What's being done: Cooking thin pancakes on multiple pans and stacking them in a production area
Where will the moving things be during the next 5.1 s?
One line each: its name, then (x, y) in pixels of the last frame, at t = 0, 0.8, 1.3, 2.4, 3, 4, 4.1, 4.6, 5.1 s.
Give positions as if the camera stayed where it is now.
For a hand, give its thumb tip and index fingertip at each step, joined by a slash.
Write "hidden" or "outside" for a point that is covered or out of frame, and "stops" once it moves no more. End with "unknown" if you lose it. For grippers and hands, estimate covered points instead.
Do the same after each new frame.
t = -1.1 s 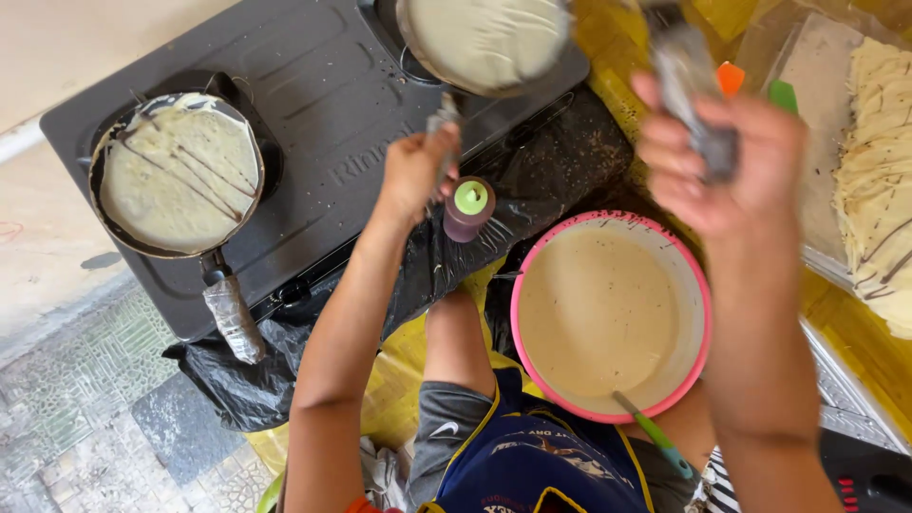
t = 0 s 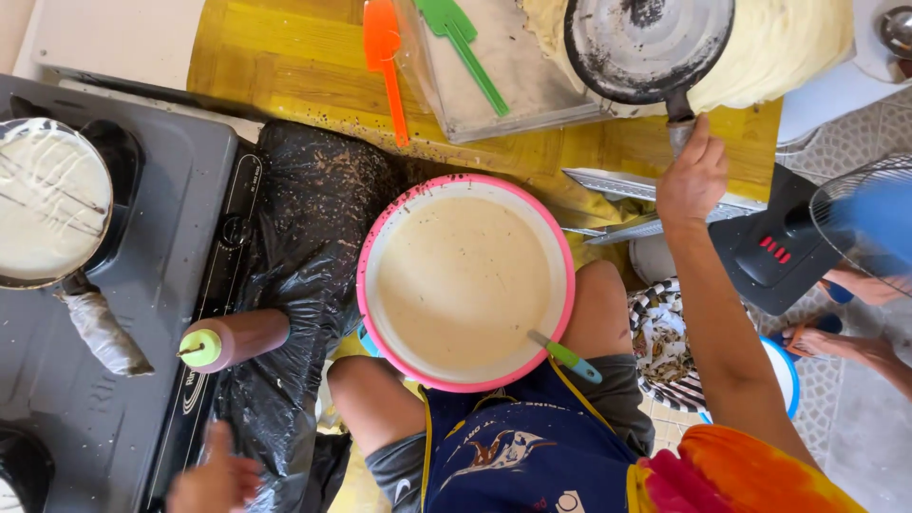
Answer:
frying pan with wrapped handle: (648, 31) (146, 394) (225, 458) (344, 340) (162, 416) (696, 361) (712, 370) (703, 366) (702, 367)
squeeze bottle with green cap: (235, 341) (259, 324) (277, 313) (449, 306) hidden (261, 305) stops
green plastic spatula: (462, 47) (462, 47) (462, 47) (462, 47) (462, 47) (735, 364) (768, 372) (718, 338) (789, 359)
left hand: (221, 414)/(245, 479) (370, 489)/(348, 463) outside (395, 476)/(389, 473) (329, 511)/(325, 507) (640, 426)/(615, 438) (650, 434)/(626, 445) (670, 445)/(628, 434) (616, 437)/(598, 455)
right hand: (697, 147)/(707, 114) (336, 402)/(350, 433) (268, 337)/(274, 275) (428, 337)/(439, 256) (399, 132)/(400, 112) (756, 404)/(756, 389) (772, 412)/(773, 401) (715, 383)/(715, 370) (775, 397)/(775, 400)

